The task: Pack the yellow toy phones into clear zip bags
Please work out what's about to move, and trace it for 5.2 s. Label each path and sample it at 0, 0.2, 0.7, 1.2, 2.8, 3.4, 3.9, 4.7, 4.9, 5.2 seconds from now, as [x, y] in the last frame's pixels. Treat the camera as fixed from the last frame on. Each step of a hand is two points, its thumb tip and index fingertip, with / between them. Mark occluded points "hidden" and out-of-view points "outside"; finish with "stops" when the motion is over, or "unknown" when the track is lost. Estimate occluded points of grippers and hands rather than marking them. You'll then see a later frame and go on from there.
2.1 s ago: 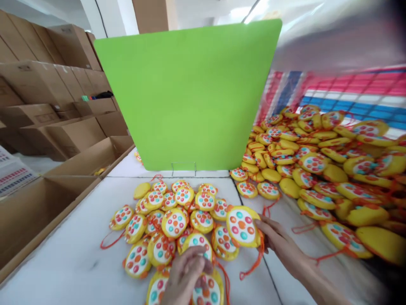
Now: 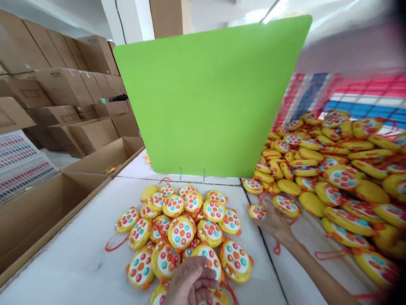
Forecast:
yellow toy phone: [258, 244] [257, 255] outside outside [191, 216] stops
yellow toy phone: [286, 205] [286, 205] [286, 205] [286, 205] [285, 224] outside outside outside [210, 255] [192, 225]
left hand: [204, 260]/[207, 261] [231, 280]/[226, 268] outside/[229, 287] outside/[222, 289] [208, 268]/[209, 263] outside outside outside/[224, 293] [203, 257]/[197, 238] [184, 242]/[190, 231]

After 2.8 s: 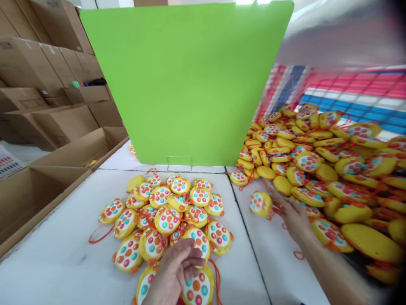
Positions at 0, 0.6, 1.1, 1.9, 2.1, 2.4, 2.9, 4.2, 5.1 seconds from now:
yellow toy phone: [261, 203] outside outside [223, 297] [194, 234] [178, 209] [138, 217] stops
yellow toy phone: [372, 241] [372, 241] [372, 241] [372, 241] [372, 241] [369, 238] [344, 229] [226, 304] [151, 213]
left hand: [193, 245]/[194, 242] outside/[229, 278] [217, 298]/[212, 275] [216, 289]/[207, 264] [189, 237]/[183, 222] [171, 227]/[176, 216] [183, 236]/[187, 226] [220, 299]/[220, 272] [165, 240]/[166, 240]
right hand: [277, 196]/[274, 198] [234, 249]/[236, 257] outside/[224, 280] [227, 297]/[217, 269] [273, 260]/[269, 243] [342, 234]/[349, 230] [353, 223]/[353, 218] [231, 301]/[228, 271] [239, 198]/[240, 192]

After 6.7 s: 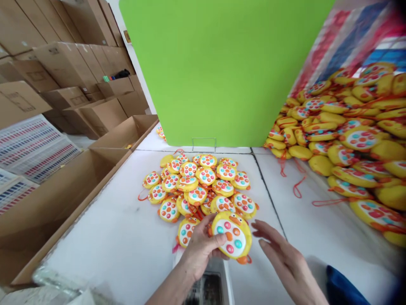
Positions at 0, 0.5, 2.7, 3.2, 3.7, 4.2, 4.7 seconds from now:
yellow toy phone: [231, 235] [230, 239] [192, 149] stops
yellow toy phone: hidden hidden [235, 210] [224, 248] [208, 220] [203, 164] [203, 164]
yellow toy phone: hidden hidden [223, 188] [223, 188] [223, 188] [225, 189] [228, 220]
left hand: [228, 232]/[224, 218] [221, 225]/[225, 220] [213, 213]/[215, 209] [216, 235]/[220, 229] [199, 218]/[198, 211] [195, 198]/[201, 199] [221, 213]/[223, 205]
right hand: [259, 241]/[252, 221] [238, 240]/[234, 223] [244, 207]/[238, 202] [229, 245]/[223, 227] [230, 215]/[225, 206] [221, 178]/[226, 162] [230, 234]/[223, 200]

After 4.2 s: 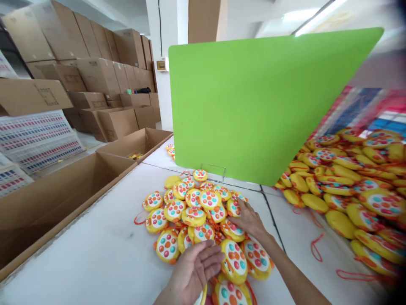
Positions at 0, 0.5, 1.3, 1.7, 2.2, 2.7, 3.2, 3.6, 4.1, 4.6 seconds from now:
yellow toy phone: [190, 286] [190, 286] [190, 286] [190, 286] [190, 286] [189, 290] outside outside [237, 302] outside
yellow toy phone: [233, 229] [241, 277] [213, 228] [232, 240] stops
left hand: [206, 240]/[213, 242] [240, 272]/[240, 258] [209, 246]/[211, 238] [196, 280]/[195, 271] outside outside outside outside outside outside
right hand: [231, 216]/[237, 198] [244, 301]/[239, 250] [294, 290]/[287, 273] outside outside outside/[190, 282] outside/[225, 302] outside outside/[243, 289] outside

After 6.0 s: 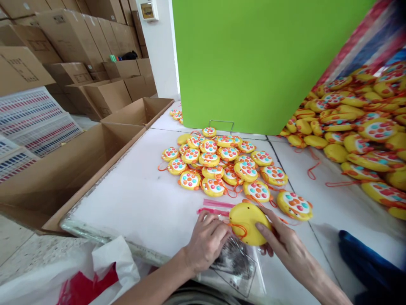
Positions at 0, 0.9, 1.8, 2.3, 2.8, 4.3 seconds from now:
yellow toy phone: [249, 224] [241, 273] [241, 270] [243, 265] [245, 268] [121, 156]
clear plastic bag: [233, 258] [235, 269] [234, 272] [238, 266] [237, 265] [115, 157]
thin pink seal strip: hidden [242, 229] [246, 228] [248, 228] [297, 252] [289, 247]
left hand: [231, 233]/[232, 234] [229, 216]/[230, 225] [227, 234]/[233, 244] [228, 232]/[235, 237] [229, 231]/[230, 237] [178, 228]/[176, 216]
right hand: [255, 222]/[252, 206] [238, 252]/[236, 254] [235, 228]/[229, 230] [261, 225]/[261, 230] [343, 269]/[345, 265] [267, 268]/[261, 250]

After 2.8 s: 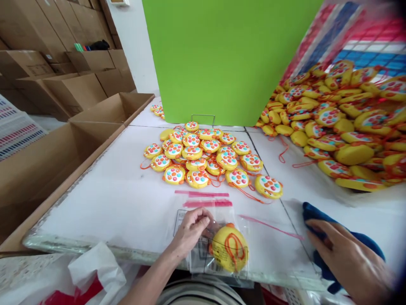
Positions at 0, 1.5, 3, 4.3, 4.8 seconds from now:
yellow toy phone: [268, 186] [268, 186] hidden [247, 175] [252, 203]
yellow toy phone: [230, 248] [96, 157] stops
clear plastic bag: [222, 247] [89, 159] [95, 156] stops
clear plastic bag: hidden [216, 240] [226, 234] [225, 223] [223, 227]
thin pink seal strip: [271, 226] [262, 220] stops
left hand: [212, 218]/[213, 222] [163, 223]/[160, 212] [228, 234]/[224, 232] [223, 225]/[224, 228] [215, 230]/[215, 205]
right hand: [305, 233]/[306, 229] [247, 244]/[242, 230] unknown

